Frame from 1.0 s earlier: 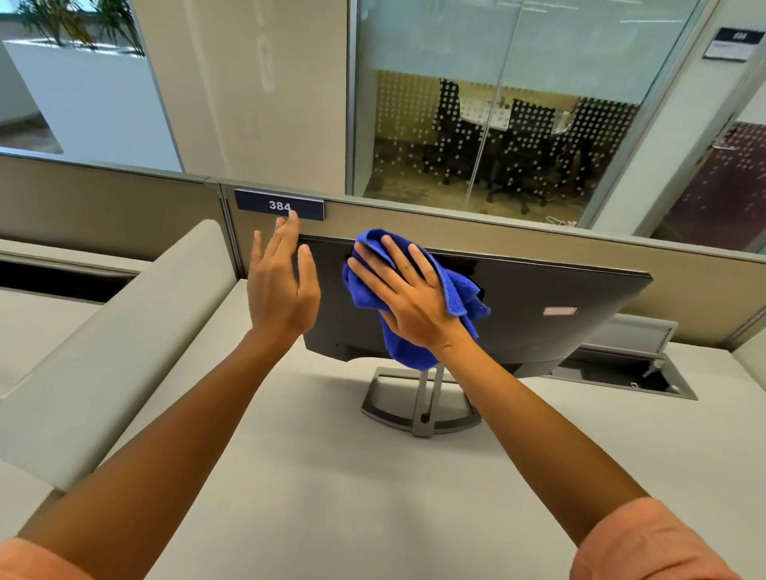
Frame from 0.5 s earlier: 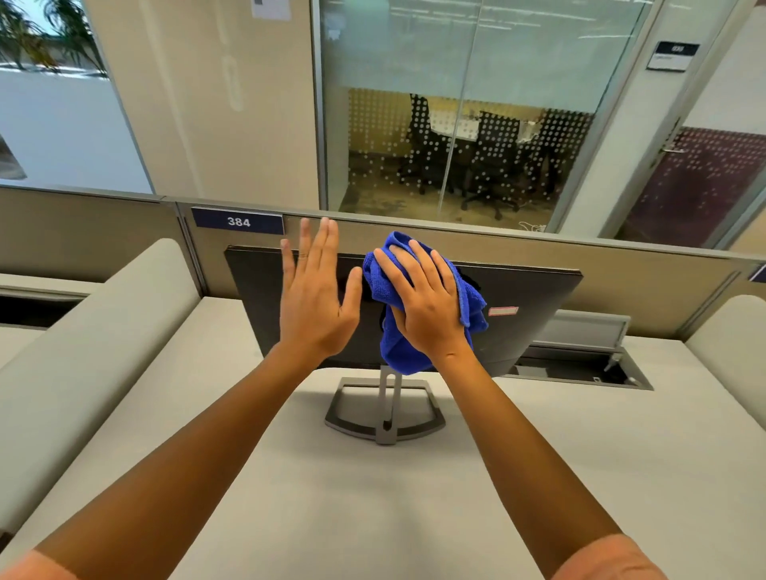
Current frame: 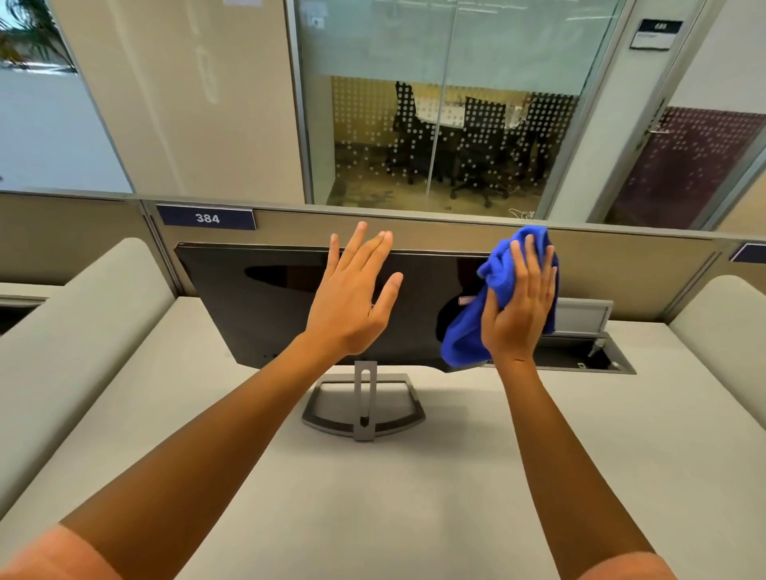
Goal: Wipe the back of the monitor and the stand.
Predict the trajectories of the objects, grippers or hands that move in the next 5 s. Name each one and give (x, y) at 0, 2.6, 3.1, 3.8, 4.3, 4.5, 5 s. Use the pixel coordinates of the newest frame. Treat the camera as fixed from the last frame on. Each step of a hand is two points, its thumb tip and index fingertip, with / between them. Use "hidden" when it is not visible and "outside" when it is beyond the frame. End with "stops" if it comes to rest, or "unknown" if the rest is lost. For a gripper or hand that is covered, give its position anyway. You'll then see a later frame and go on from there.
blue towel: (500, 297) (459, 361) (394, 372) (381, 425) (378, 416) (386, 431) (447, 434)
left hand: (396, 270)/(387, 232) (394, 277)/(391, 239) (394, 279)/(391, 239) (395, 280)/(389, 239) (395, 282)/(391, 241) (394, 282)/(390, 242) (352, 368)/(357, 326)
right hand: (495, 276)/(520, 242) (487, 348)/(491, 341) (430, 358)/(431, 356) (380, 407)/(388, 400) (361, 424)/(376, 384) (362, 460)/(354, 416) (428, 422)/(432, 417)

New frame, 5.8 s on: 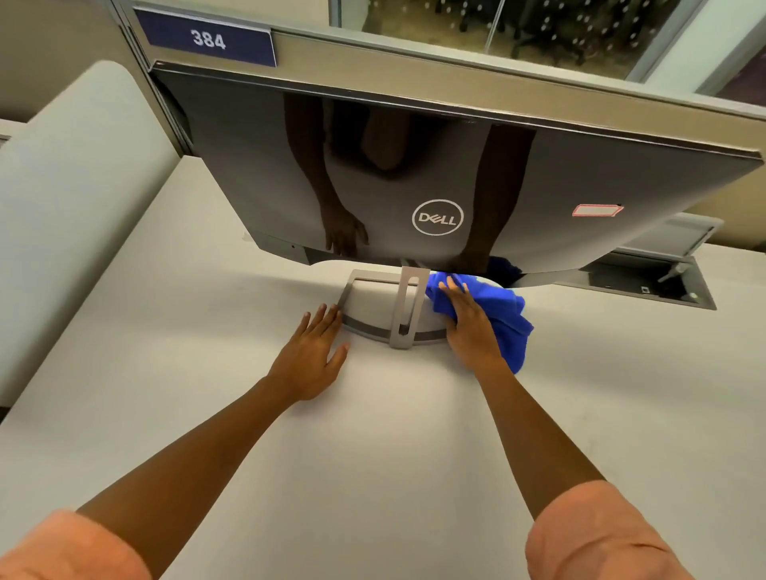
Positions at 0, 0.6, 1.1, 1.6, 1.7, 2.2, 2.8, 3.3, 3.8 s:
blue towel: (488, 316) (461, 378) (394, 381) (356, 373) (367, 353) (365, 344) (410, 396) (423, 373) (427, 401)
left hand: (345, 341)/(338, 307) (340, 341)/(337, 303) (313, 323)/(311, 289) (291, 315)/(295, 286) (293, 317)/(297, 289) (302, 316)/(305, 289) (350, 334)/(347, 306) (361, 343)/(351, 308) (353, 340)/(345, 305)
right hand: (447, 318)/(452, 283) (424, 370)/(430, 330) (360, 353)/(375, 319) (343, 328)/(357, 308) (345, 307)/(359, 283) (328, 316)/(332, 286) (369, 369)/(364, 344) (396, 338)/(416, 330) (398, 361)/(413, 331)

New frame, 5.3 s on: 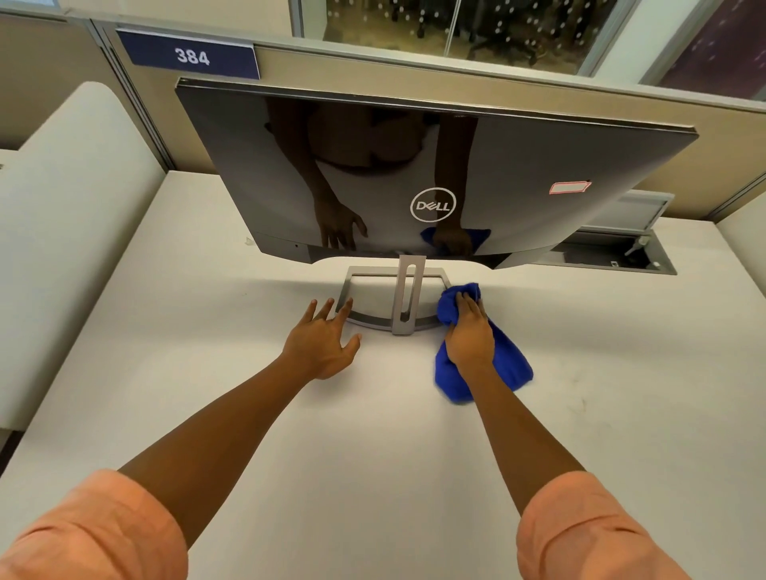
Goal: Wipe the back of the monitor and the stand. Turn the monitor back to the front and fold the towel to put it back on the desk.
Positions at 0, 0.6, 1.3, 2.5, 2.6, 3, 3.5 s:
black Dell monitor: (426, 188) (426, 188) (426, 188) (420, 198) (420, 197) (422, 197) (435, 200)
blue towel: (481, 349) (482, 374) (562, 421) (549, 430) stops
left hand: (359, 333)/(347, 296) (363, 335)/(349, 299) (367, 337)/(354, 302) (227, 189)/(207, 145) (224, 187)/(207, 145) (212, 188)/(205, 153) (237, 232)/(213, 195)
right hand: (454, 326)/(462, 294) (460, 342)/(463, 323) (528, 382)/(535, 352) (362, 232)/(424, 186) (356, 230)/(423, 182) (321, 237)/(416, 176) (333, 266)/(429, 185)

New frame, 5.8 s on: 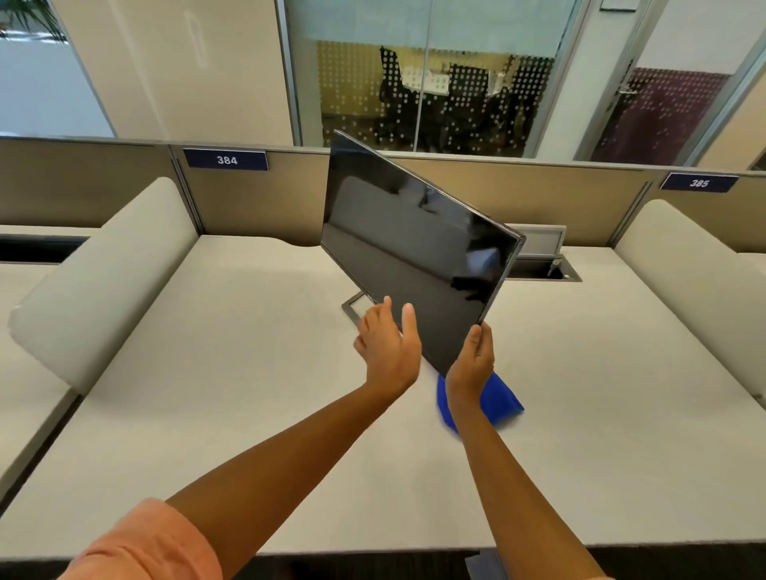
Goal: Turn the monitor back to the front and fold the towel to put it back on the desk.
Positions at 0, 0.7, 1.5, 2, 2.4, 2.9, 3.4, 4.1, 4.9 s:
black Dell monitor: (413, 251) (409, 231) (398, 221) (383, 218) (367, 216) (363, 215) (353, 214) stops
blue towel: (481, 401) (481, 401) (481, 401) (481, 401) (481, 401) (481, 401) (481, 401) (464, 358) (482, 319)
left hand: (401, 306)/(384, 300) (303, 266)/(299, 276) (282, 266)/(287, 282) (269, 265)/(273, 278) (252, 259)/(259, 273) (252, 263)/(257, 276) (374, 313)/(360, 304) (464, 331)/(453, 313) (443, 324)/(437, 326)
right hand: (478, 329)/(480, 319) (507, 284)/(510, 289) (506, 241)/(502, 265) (489, 239)/(484, 261) (476, 240)/(471, 263) (473, 241)/(472, 263) (468, 332)/(487, 331) (468, 313)/(467, 317) (496, 289)/(499, 280)

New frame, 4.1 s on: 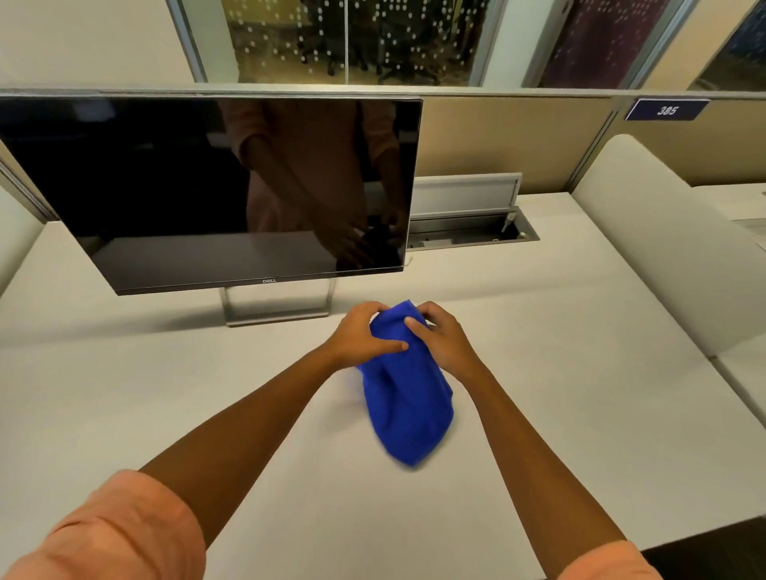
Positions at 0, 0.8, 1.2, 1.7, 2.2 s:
blue towel: (405, 383) (422, 345) (429, 366) (440, 372) (434, 356)
left hand: (405, 340)/(392, 313) (376, 343)/(370, 342) (391, 337)/(399, 339) (392, 338)/(387, 332) (415, 363)/(397, 313)
right hand: (409, 317)/(408, 319) (439, 296)/(443, 282) (465, 317)/(459, 320) (458, 318)/(456, 314) (416, 329)/(435, 305)

